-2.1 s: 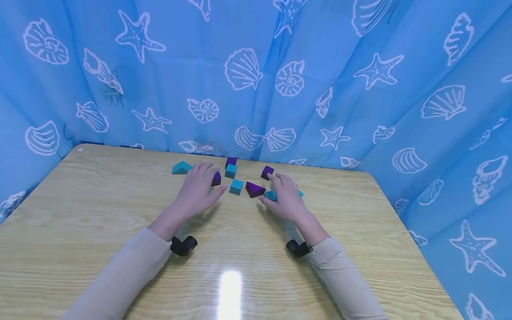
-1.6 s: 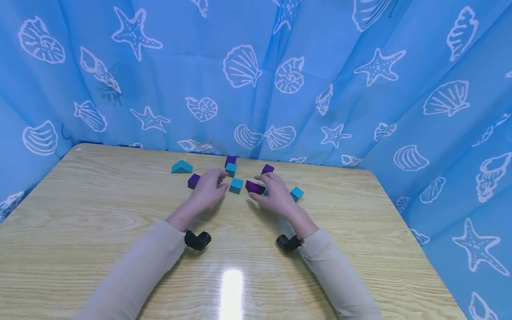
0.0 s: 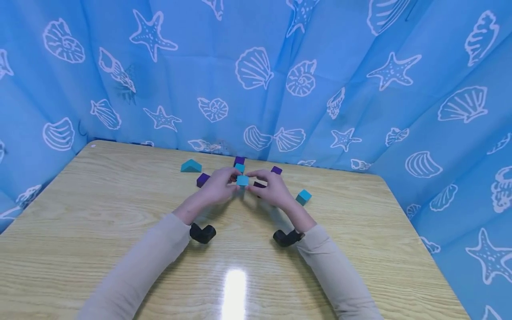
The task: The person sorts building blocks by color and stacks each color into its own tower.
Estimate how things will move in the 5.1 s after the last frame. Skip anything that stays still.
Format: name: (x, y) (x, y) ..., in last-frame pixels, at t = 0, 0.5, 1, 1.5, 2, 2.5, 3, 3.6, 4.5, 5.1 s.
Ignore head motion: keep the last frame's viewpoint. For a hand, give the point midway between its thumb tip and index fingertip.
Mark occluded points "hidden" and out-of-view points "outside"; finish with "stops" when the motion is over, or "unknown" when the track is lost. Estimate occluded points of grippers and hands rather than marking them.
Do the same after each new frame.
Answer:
teal cube block: (242, 181) (236, 185) (221, 201) (210, 214) stops
teal cube block: (239, 168) (239, 168) (239, 168) (239, 168) (239, 168) (239, 168) (239, 168) (238, 170) (238, 168) (231, 182)
left hand: (246, 181) (240, 185) (223, 200) (214, 213) stops
right hand: (251, 181) (244, 186) (229, 201) (218, 213) (218, 214) (219, 213) (244, 175) (246, 168) (245, 166) (238, 182)

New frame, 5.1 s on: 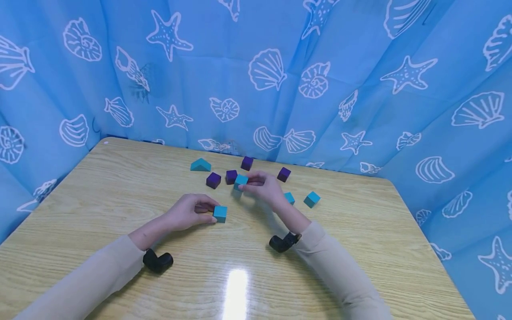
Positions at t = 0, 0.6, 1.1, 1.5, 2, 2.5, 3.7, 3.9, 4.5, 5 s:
teal cube block: (241, 182) (235, 205) (233, 211) stops
teal cube block: (289, 198) (289, 198) (289, 198) (289, 198) (289, 198) (289, 198) (286, 201) (286, 201) (282, 201) (263, 200)
right hand: (247, 182) (242, 204) (239, 210) (238, 212) (238, 211) (259, 200) (289, 198) (290, 199) (286, 202) (267, 200)

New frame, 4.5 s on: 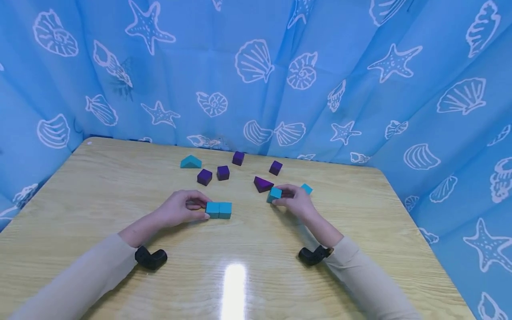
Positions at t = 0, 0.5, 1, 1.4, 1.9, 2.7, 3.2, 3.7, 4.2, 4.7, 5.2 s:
teal cube block: (274, 195) (256, 194) (233, 194) (218, 199) (212, 203) stops
right hand: (279, 195) (260, 194) (237, 194) (222, 200) (216, 203) (223, 200) (261, 193) (284, 190) (296, 186) (310, 181) (310, 185)

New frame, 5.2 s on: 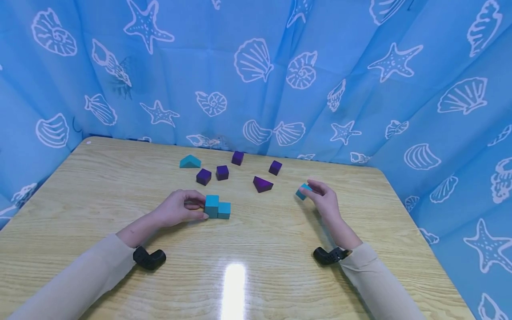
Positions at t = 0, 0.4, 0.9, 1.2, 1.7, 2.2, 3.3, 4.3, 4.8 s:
teal cube block: (303, 192) (304, 191) (302, 190) (296, 189) (277, 190) (254, 193) (226, 202) stops
right hand: (310, 185) (308, 187) (307, 187) (300, 186) (279, 188) (257, 191) (228, 201) (227, 197) (226, 174)

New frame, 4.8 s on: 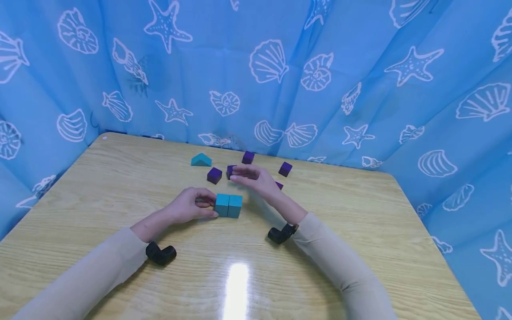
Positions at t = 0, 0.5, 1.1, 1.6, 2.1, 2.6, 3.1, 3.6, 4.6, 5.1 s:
teal triangular block: (201, 160) (201, 160) (200, 159) (200, 159) (202, 157) (209, 152) (215, 156) (220, 173) (228, 195) (228, 195)
right hand: (237, 173) (224, 159) (210, 156) (206, 157) (208, 155) (215, 151) (223, 154) (228, 172) (236, 195) (235, 197)

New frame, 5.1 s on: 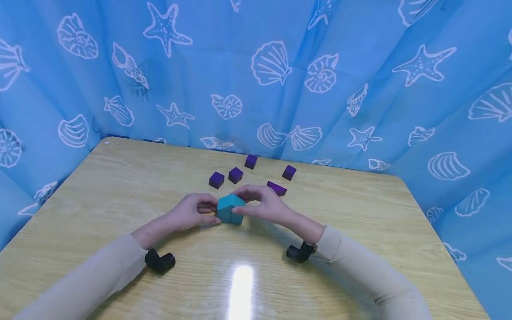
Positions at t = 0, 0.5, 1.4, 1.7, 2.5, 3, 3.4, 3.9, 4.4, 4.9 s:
purple cube block: (216, 180) (216, 180) (216, 180) (216, 180) (218, 179) (221, 179) (227, 169) (241, 170) (263, 180) (287, 197)
left hand: (226, 214) (226, 213) (215, 183) (215, 178) (221, 178) (222, 179) (229, 169) (244, 169) (265, 178) (288, 195)
right hand: (238, 203) (238, 204) (238, 177) (231, 175) (225, 180) (226, 180) (233, 170) (247, 169) (268, 178) (291, 196)

